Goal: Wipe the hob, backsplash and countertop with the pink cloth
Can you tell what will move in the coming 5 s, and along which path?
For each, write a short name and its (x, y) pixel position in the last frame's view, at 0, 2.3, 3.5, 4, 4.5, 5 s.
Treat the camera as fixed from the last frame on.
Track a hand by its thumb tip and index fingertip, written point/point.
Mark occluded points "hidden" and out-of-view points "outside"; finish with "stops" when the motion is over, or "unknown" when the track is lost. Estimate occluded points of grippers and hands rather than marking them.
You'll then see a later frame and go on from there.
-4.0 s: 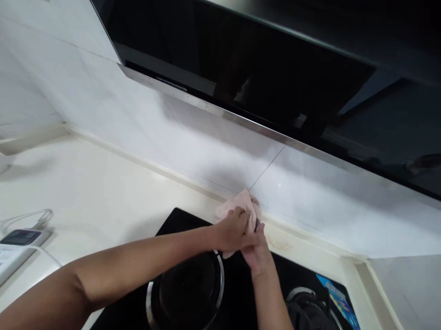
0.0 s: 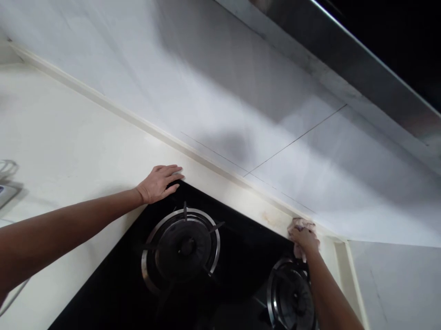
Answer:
pink cloth: (301, 232) (269, 239) (162, 157) (266, 212) (226, 199) (137, 143)
left hand: (177, 185)/(183, 178) (178, 186)/(183, 179) (175, 185)/(177, 178) (175, 183)/(177, 178) (156, 184)/(157, 172) (154, 186)/(155, 175)
right hand: (289, 225)/(294, 227) (261, 238)/(263, 228) (167, 164)/(157, 154) (267, 215)/(263, 206) (231, 206)/(219, 199) (133, 151)/(122, 147)

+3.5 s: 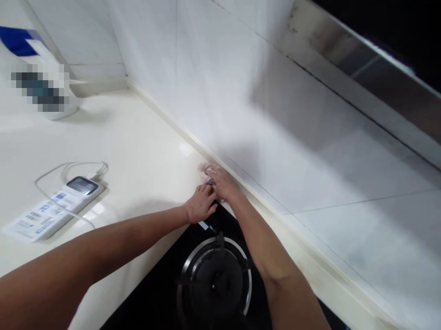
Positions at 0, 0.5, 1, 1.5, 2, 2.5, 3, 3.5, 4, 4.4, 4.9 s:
pink cloth: (209, 175) (304, 259) (261, 231) (192, 159) (243, 210) (218, 165) (283, 230) (221, 152) (284, 216) (273, 207) (221, 159)
left hand: (217, 206)/(219, 198) (218, 204)/(219, 199) (202, 201)/(203, 189) (199, 202)/(201, 191) (201, 204)/(200, 193) (199, 200)/(199, 191) (201, 200)/(200, 191) (201, 202)/(200, 193) stops
right hand: (212, 183)/(205, 171) (306, 264)/(300, 249) (266, 241)/(254, 229) (188, 166)/(179, 160) (248, 215)/(240, 206) (214, 170)/(208, 161) (285, 233)/(286, 220) (212, 156)/(206, 146) (282, 224)/(280, 210) (267, 214)/(273, 200) (216, 162)/(214, 151)

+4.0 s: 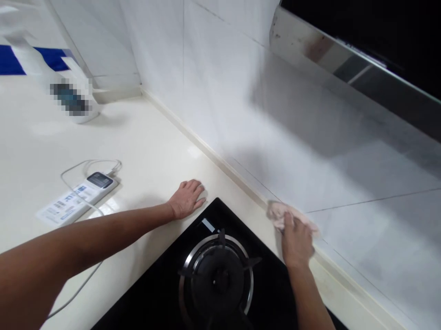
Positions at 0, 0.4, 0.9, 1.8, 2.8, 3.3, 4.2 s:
pink cloth: (287, 217) (276, 208) (224, 159) (269, 203) (295, 224) (412, 202) (322, 171)
right hand: (285, 226)/(284, 212) (270, 215)/(276, 201) (219, 162)/(218, 152) (264, 209)/(271, 196) (295, 235)/(296, 224) (359, 190)/(391, 181) (308, 168)/(313, 152)

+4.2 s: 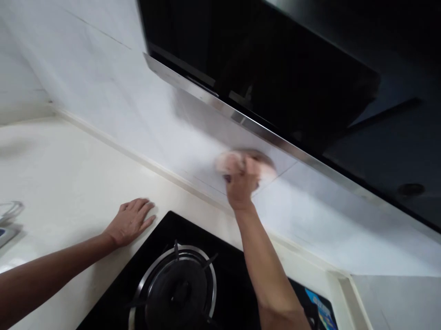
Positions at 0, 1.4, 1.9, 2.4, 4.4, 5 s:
pink cloth: (245, 166) (316, 217) (322, 225) hidden hidden (151, 194)
left hand: (152, 215)/(153, 206) (152, 213)/(151, 204) (152, 213)/(150, 204) (153, 215)/(153, 205) (156, 223)/(158, 215) (132, 235)/(137, 226)
right hand: (235, 166)/(236, 153) (278, 215)/(290, 199) (303, 227)/(319, 219) unknown

